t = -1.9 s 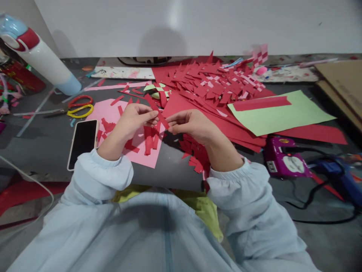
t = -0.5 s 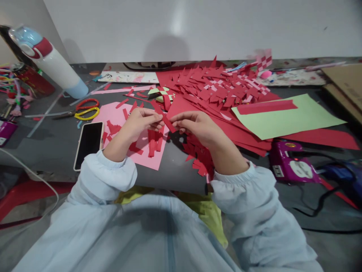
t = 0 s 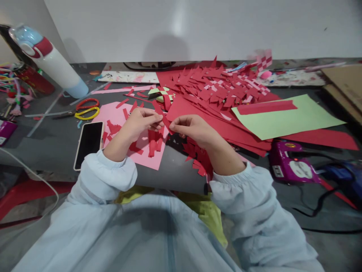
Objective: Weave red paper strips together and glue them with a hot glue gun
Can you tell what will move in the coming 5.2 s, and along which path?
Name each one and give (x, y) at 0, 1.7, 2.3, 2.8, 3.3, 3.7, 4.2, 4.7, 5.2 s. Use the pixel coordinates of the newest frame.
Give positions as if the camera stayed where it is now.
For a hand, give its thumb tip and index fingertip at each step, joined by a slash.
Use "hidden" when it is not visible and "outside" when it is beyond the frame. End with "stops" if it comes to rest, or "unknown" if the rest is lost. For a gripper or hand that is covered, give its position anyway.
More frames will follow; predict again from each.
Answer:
scissors with red and yellow handles: (79, 113) (79, 113) (79, 119) (76, 112) (142, 91) (174, 118) (168, 134) stops
red paper strip: (167, 123) (144, 112) (145, 112) (146, 111) (148, 110) (137, 98) stops
left hand: (164, 118)/(162, 122) (151, 110)/(149, 115) unknown
right hand: (167, 128)/(172, 131) (126, 102)/(130, 106) (89, 116)/(90, 115) (85, 112)/(86, 106) (139, 98)/(150, 103) (174, 121)/(175, 125) (166, 141)/(170, 148) (165, 141)/(164, 148) (165, 139)/(166, 148)

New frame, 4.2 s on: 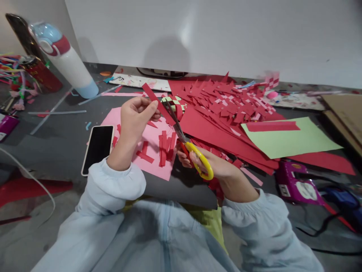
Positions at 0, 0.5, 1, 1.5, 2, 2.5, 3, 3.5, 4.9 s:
left hand: (157, 101)/(150, 110) (159, 105)/(154, 112) (159, 106)/(156, 112) stops
right hand: (187, 154)/(186, 160) (185, 154)/(180, 159) (185, 151)/(182, 159) (187, 150)/(184, 159) (188, 152)/(180, 162) (184, 152)/(176, 161) (187, 153)/(187, 162) (186, 153)/(182, 161) (188, 151)/(182, 161)

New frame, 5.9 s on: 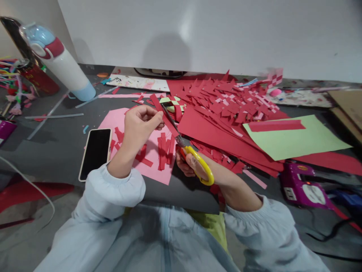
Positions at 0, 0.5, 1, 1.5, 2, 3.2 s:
scissors with red and yellow handles: (187, 150) (187, 149) (187, 149) (189, 149) (188, 149) (194, 144)
red paper strip: (165, 116) (165, 115) (164, 117) (169, 120) (168, 120) (171, 123)
left hand: (163, 113)/(160, 120) (163, 113)/(160, 120) (163, 115)/(159, 121) (167, 118)/(162, 123) (167, 118)/(163, 124) (173, 119)/(163, 123)
right hand: (184, 156)/(186, 166) (184, 157)/(188, 166) (186, 156)/(187, 166) (184, 155)/(185, 164) (186, 155)/(189, 166) (191, 148)/(182, 155)

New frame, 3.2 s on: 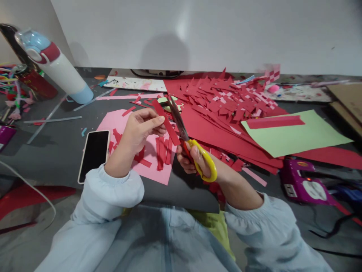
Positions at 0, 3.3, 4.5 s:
scissors with red and yellow handles: (191, 144) (87, 121) (87, 121)
red paper strip: (166, 123) hidden (179, 133)
left hand: (168, 119)/(159, 124) (165, 126)/(166, 126) (174, 122)/(170, 127)
right hand: (188, 147)/(180, 155) (93, 107)/(98, 116) (183, 138)/(179, 135)

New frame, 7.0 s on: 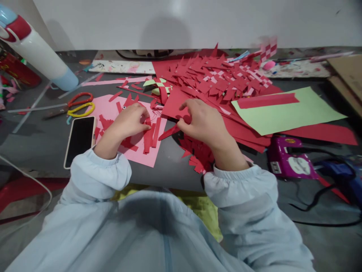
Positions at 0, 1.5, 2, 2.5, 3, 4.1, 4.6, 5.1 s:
red paper strip: (171, 131) (162, 126) (164, 127) (171, 133) (173, 129) (174, 137) (163, 142) (163, 142)
red paper strip: (148, 138) (149, 110) (149, 112) (143, 107) (138, 120) (154, 128) (161, 109) (166, 105)
red paper strip: (156, 133) (157, 130) (162, 130) (158, 143) stops
left hand: (149, 126)/(147, 120) (144, 99)/(144, 105) (141, 100)/(142, 106) (134, 93)/(134, 102) (137, 99)/(131, 109) (145, 115)/(145, 120) (154, 110)/(149, 116) (158, 108)/(154, 116)
right hand: (182, 120)/(180, 111) (161, 123)/(168, 128) (163, 120)/(171, 126) (175, 119)/(186, 121) (183, 115)/(191, 120) (178, 126)/(182, 129) (169, 130)/(175, 135) (181, 102)/(183, 107)

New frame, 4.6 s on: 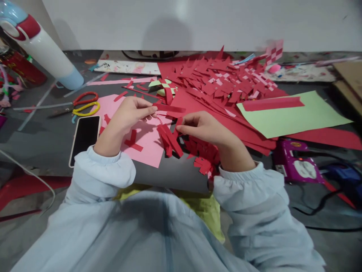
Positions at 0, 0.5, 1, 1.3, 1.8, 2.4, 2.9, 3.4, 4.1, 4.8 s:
red paper strip: (170, 109) (175, 106) (174, 109) (172, 110) (173, 110) (173, 101) (168, 100) (167, 101) (166, 100) (164, 91)
red paper strip: (165, 141) (165, 141) (165, 141) (165, 141) (165, 141) (165, 141) (162, 143) (160, 141) (162, 137) (220, 83)
left hand: (160, 110)/(156, 116) (166, 108)/(161, 116) (163, 114)/(159, 116) (161, 117)/(159, 115) (159, 113)/(157, 117) (155, 107)/(154, 110) (154, 105)/(154, 109) (154, 107)/(154, 109) (155, 105)/(154, 109) (151, 98)/(151, 101)
right hand: (175, 130)/(181, 135) (189, 102)/(189, 107) (185, 107)/(188, 114) (184, 106)/(187, 115) (186, 106)/(189, 113) (186, 110)/(188, 112) (160, 142)/(171, 140) (166, 144)/(170, 144) (164, 142)/(172, 143) (208, 88)/(203, 93)

